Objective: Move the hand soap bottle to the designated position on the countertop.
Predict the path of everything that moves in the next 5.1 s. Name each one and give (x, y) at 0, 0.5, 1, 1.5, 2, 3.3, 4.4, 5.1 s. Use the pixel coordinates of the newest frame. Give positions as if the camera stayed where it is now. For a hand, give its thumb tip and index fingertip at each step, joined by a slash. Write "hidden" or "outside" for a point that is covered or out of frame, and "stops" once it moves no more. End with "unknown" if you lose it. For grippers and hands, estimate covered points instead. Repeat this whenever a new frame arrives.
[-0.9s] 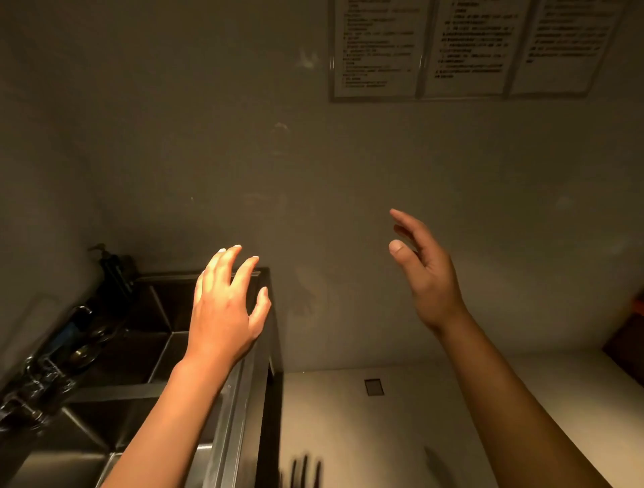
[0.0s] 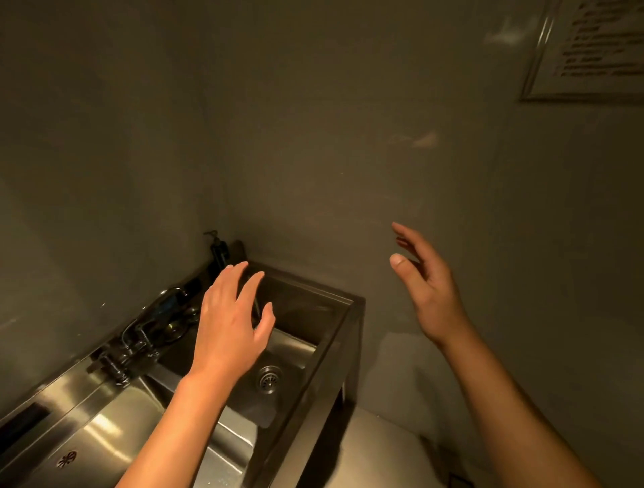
dark green pump soap bottle: (220, 255) (220, 255) (220, 255) (220, 255) (222, 254) (186, 234) outside hidden
left hand: (268, 305)/(258, 274) (242, 260)/(234, 244) (165, 279)/(154, 268) (177, 271)/(165, 264) (191, 275)/(179, 272) (130, 296)/(105, 297) unknown
right hand: (392, 256)/(392, 224) (316, 206)/(315, 186) (246, 214)/(240, 198) (227, 219)/(226, 208) (221, 241)/(220, 230) (180, 227)/(176, 207) unknown

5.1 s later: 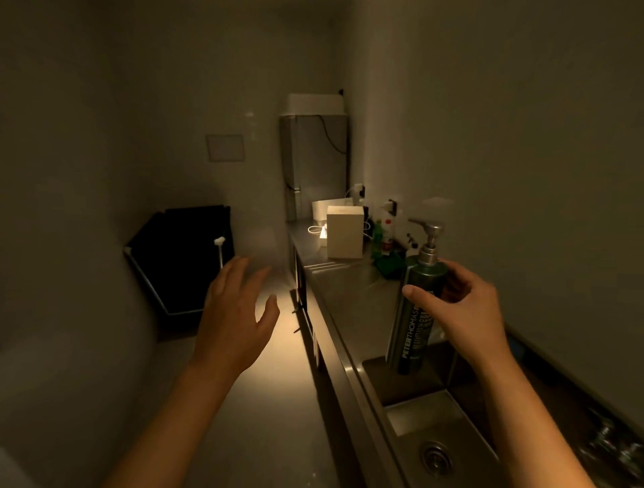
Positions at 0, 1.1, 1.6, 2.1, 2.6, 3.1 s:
dark green pump soap bottle: (417, 310) (339, 238) (340, 229) (386, 229) (408, 238) (422, 254)
left hand: (273, 298)/(268, 272) (253, 226)/(253, 217) (272, 214)/(274, 207) (330, 210)/(334, 204) (359, 212)/(364, 209) (380, 225)/(385, 223)
right hand: (407, 292)/(423, 261) (328, 224)/(338, 210) (329, 215)/(340, 203) (379, 218)/(389, 206) (402, 231)/(413, 220) (416, 249)/(432, 245)

